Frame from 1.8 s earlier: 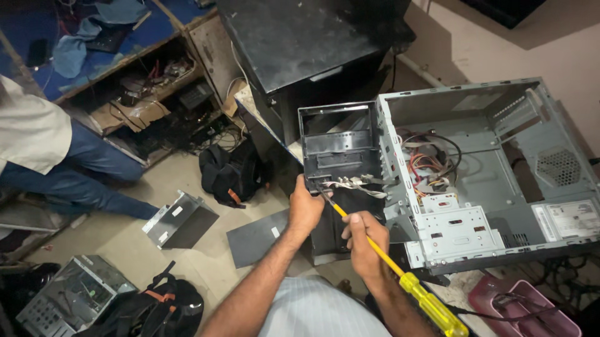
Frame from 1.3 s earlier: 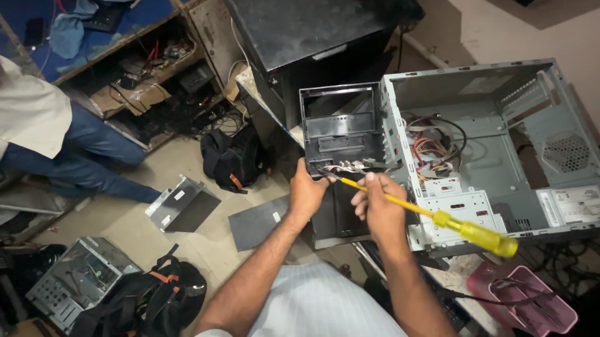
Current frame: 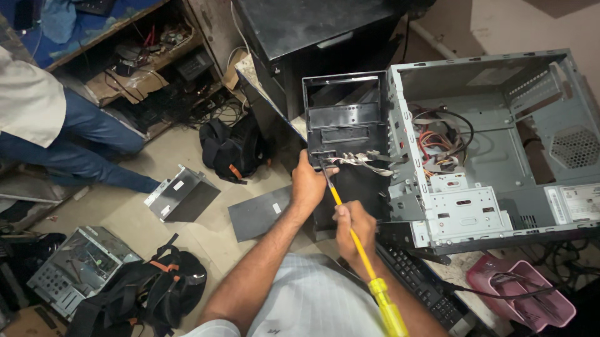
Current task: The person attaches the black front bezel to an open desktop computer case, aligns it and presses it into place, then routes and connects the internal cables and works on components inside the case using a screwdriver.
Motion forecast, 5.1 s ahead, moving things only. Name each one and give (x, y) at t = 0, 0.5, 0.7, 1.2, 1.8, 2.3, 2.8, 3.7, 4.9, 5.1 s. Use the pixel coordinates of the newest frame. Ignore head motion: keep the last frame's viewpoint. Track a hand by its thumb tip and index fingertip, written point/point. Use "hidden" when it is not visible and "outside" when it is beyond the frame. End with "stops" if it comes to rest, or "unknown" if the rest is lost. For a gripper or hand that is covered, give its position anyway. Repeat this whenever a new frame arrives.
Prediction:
yellow screwdriver: (367, 267) (382, 270) (380, 263) (429, 194) (445, 233) (410, 263) (406, 262) (519, 269) (479, 213) (479, 214)
black front bezel: (348, 152) (350, 155) (349, 155) (350, 152) (358, 153) (358, 156) (357, 157) (358, 179) (362, 188) (361, 189)
grey and white front panel wires: (358, 160) (358, 160) (358, 160) (358, 160) (358, 160) (358, 160) (358, 160) (376, 186) (384, 193) (385, 196)
left hand: (336, 168)/(319, 155) (337, 172)/(320, 161) (338, 173)/(321, 161) (339, 172)/(322, 159) (343, 172)/(326, 161) (345, 173)/(329, 162) (344, 176)/(327, 165) (352, 206)/(337, 182) (357, 222)/(344, 198) (361, 229)/(344, 206)
right hand: (343, 207)/(339, 209) (354, 211)/(347, 214) (353, 207)/(346, 210) (369, 159)/(361, 175) (384, 180)/(374, 194) (372, 204)/(363, 213) (371, 204)/(361, 212) (504, 210)/(512, 209) (481, 193)/(484, 181) (488, 197)/(481, 179)

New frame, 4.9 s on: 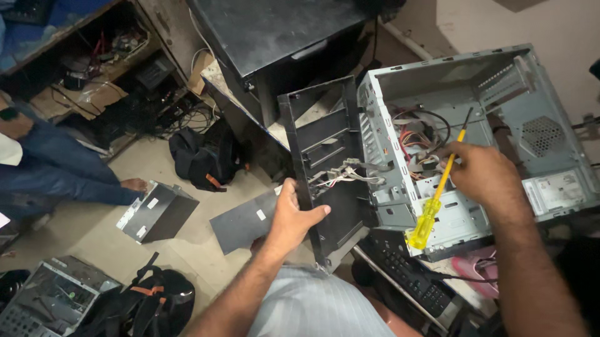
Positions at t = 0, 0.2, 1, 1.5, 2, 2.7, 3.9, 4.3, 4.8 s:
yellow screwdriver: (442, 184) (442, 186) (433, 143) stops
black front bezel: (330, 173) (329, 174) (326, 171) (328, 171) (379, 166) (398, 168) (392, 162) (378, 162) (359, 156)
grey and white front panel wires: (347, 174) (348, 177) (346, 166) (355, 164) hidden hidden hidden hidden (386, 152)
left hand: (328, 208)/(313, 185) (332, 215)/(314, 194) (324, 199)/(308, 184) (336, 205)/(322, 187) (374, 209)/(369, 178) (413, 215)/(402, 183) (397, 211)/(395, 172) (375, 201)/(372, 171) (348, 187)/(340, 161)
right hand: (443, 166)/(444, 155) (449, 169)/(442, 153) (465, 160)/(461, 148) (326, 225)/(336, 184) (386, 222)/(388, 179) (429, 226)/(422, 184) (409, 223)/(406, 181) (384, 219)/(378, 183) (351, 205)/(349, 173)

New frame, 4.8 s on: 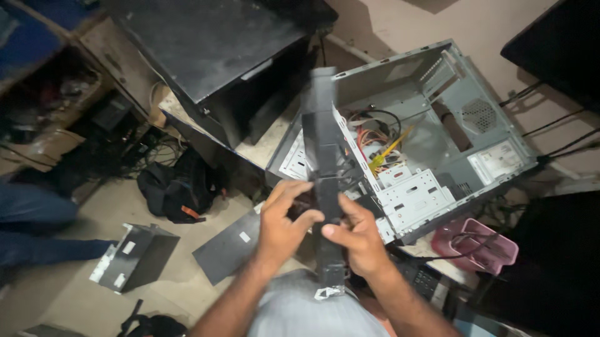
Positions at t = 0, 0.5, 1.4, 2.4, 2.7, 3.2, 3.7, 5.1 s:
yellow screwdriver: (394, 146) (394, 146) (394, 146) (380, 134) (516, 147) (439, 181) (412, 138) (391, 129)
black front bezel: (326, 180) (288, 183) (261, 181) (279, 187) (296, 193) (305, 202) (286, 199) (286, 195)
grey and white front panel wires: (347, 176) (306, 179) (271, 176) (291, 181) (308, 185) (320, 189) (297, 187) (287, 181)
left hand: (320, 213)/(308, 188) (271, 199)/(273, 192) (239, 184)/(219, 177) (279, 227)/(256, 182) (305, 227)/(275, 182) (302, 222)/(279, 180) (280, 222)/(262, 176) (274, 216)/(252, 177)
right hand: (327, 232)/(321, 197) (282, 245)/(273, 210) (363, 268)/(352, 243) (387, 135)/(377, 130) (500, 150)/(499, 149) (445, 195)/(435, 186) (422, 154)/(412, 151) (308, 185)/(302, 179)

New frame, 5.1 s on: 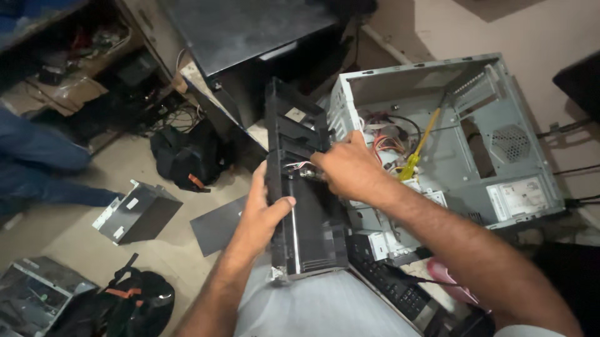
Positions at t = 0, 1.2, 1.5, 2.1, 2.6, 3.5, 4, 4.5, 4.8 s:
black front bezel: (305, 183) (307, 188) (308, 187) (305, 189) (305, 189) (310, 189) (310, 186) (312, 180) (317, 185)
grey and white front panel wires: (307, 168) (298, 165) (292, 167) (289, 170) (289, 173) (295, 172) (306, 172) (319, 174) (316, 170)
left hand: (289, 201)/(275, 158) (292, 203)/(280, 156) (288, 204)/(279, 158) (287, 210)/(279, 163) (285, 210)/(278, 165) (291, 209)/(283, 163) (289, 209)/(284, 164) (302, 200)/(281, 153) (312, 183)/(310, 167)
right hand: (328, 177)/(324, 169) (296, 170)/(294, 163) (288, 165)/(287, 163) (291, 171)/(292, 169) (291, 173)/(295, 171) (295, 163)/(294, 162) (314, 177)/(304, 164) (334, 180)/(325, 173) (326, 173)/(322, 169)

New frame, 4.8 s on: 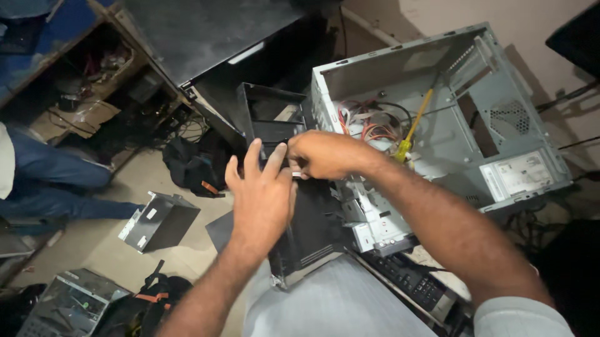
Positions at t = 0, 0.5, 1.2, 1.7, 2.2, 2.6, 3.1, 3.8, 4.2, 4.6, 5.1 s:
yellow screwdriver: (416, 122) (416, 122) (416, 122) (416, 122) (416, 122) (417, 141) (487, 120) (447, 245) (446, 242) (443, 238) (443, 238)
black front bezel: (296, 189) (282, 184) (269, 182) (270, 181) (277, 179) (291, 189) (296, 188) (265, 177) (284, 184) (303, 169) (299, 171)
grey and white front panel wires: (298, 173) (311, 171) (292, 177) (296, 175) (303, 174) (313, 180) (313, 180) (313, 180) (310, 177) (330, 167) (328, 166)
bundle of red, orange and black cables: (372, 126) (370, 143) (376, 149) (353, 150) (391, 142) (391, 142) (391, 142) (391, 142) (391, 142) (391, 142) (376, 135)
left hand: (291, 187)/(287, 171) (298, 185)/(299, 184) (303, 196)/(306, 190) (300, 199)/(299, 198) (303, 203)/(313, 182) (292, 209)/(294, 187) (265, 205)/(246, 172) (253, 189)/(240, 170) (283, 188)/(267, 163) (313, 168)/(285, 138) (310, 161)/(287, 136)
right hand: (309, 174)/(305, 171) (354, 125)/(350, 116) (354, 118)/(342, 114) (338, 140)/(328, 135) (394, 92)/(386, 81) (395, 140)/(408, 144) (466, 121)/(457, 116) (435, 245)/(436, 242) (432, 218)/(438, 213) (561, 212)/(562, 206) (371, 152)/(356, 134)

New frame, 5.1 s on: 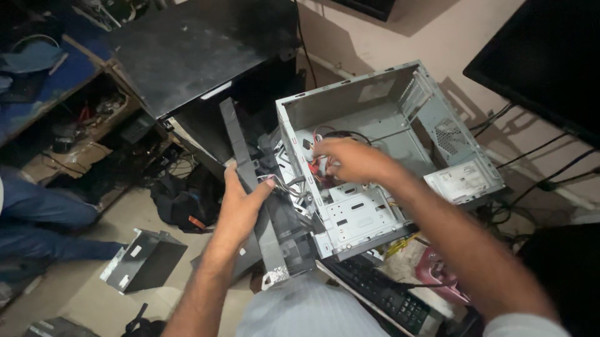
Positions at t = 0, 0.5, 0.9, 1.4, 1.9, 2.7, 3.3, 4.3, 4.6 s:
black front bezel: (262, 192) (267, 194) (268, 193) (275, 183) (286, 174) (293, 174) (280, 186) (272, 238) (278, 237)
open grey desktop computer case: (384, 159) (384, 159) (384, 159) (384, 159) (384, 159) (384, 159) (384, 159) (374, 182) (379, 181)
grey and white front panel wires: (284, 183) (290, 187) (291, 186) (299, 177) (309, 171) (305, 179) (302, 185) (292, 225) (294, 223)
bundle of red, orange and black cables: (333, 157) (348, 159) (355, 156) (353, 161) (355, 157) (363, 155) (356, 155) (342, 176) (339, 173)
left hand: (270, 182)/(251, 161) (275, 188)/(253, 163) (278, 194)/(255, 161) (283, 174)/(257, 141) (297, 172)/(263, 135) (312, 182)/(272, 137) (287, 192)/(268, 158) (273, 219)/(239, 182) (283, 219)/(242, 182)
right hand: (331, 173)/(317, 158) (330, 188)/(336, 182) (340, 180)/(343, 179) (328, 173)/(335, 177) (344, 164)/(342, 153) (345, 189)/(348, 192) (329, 191)/(324, 185) (328, 229)/(331, 223) (323, 222)/(325, 218)

